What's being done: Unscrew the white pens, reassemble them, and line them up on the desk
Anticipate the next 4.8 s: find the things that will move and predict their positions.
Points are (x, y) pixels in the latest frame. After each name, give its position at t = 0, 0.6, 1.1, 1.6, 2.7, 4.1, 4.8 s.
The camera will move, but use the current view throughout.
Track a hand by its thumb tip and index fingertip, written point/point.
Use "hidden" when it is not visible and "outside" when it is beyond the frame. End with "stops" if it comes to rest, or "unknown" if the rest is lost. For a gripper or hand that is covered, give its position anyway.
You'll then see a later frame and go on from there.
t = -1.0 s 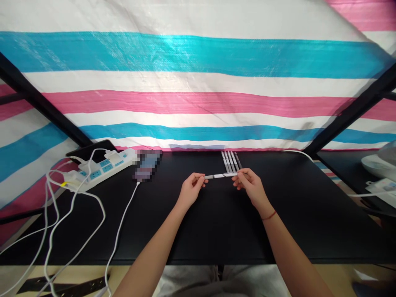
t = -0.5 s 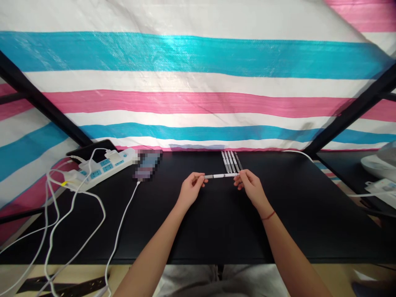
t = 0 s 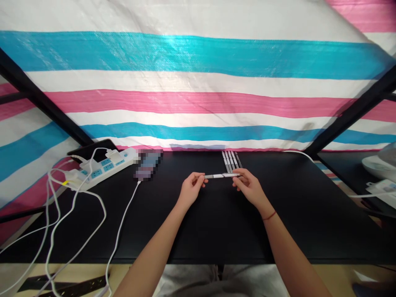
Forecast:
white pen: (222, 176) (220, 179) (228, 180) (225, 186) (225, 183) stops
left hand: (204, 176)/(205, 176) (204, 177)/(206, 179) (220, 193)/(220, 187) (226, 196)/(227, 191) (227, 190)/(225, 191) (227, 189)/(225, 190) (227, 187)/(225, 187)
right hand: (234, 178)/(234, 171) (233, 180)/(232, 180) (235, 175)/(239, 162) (225, 176)/(224, 166) (225, 173)/(226, 163) (228, 172)/(228, 163) (228, 169)/(231, 157)

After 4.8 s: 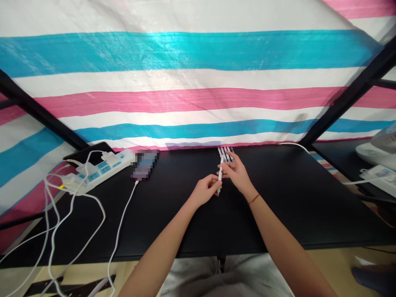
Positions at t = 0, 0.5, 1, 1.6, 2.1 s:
white pen: (220, 176) (207, 159) (239, 158) stops
left hand: (222, 183)/(222, 183) (213, 174)/(209, 168) (215, 177)/(212, 169) (216, 182)/(218, 179) (218, 193)/(220, 192)
right hand: (223, 165)/(225, 153) (217, 173)/(216, 174) (243, 165)/(243, 167) (244, 164)/(244, 161) (220, 175)/(217, 175)

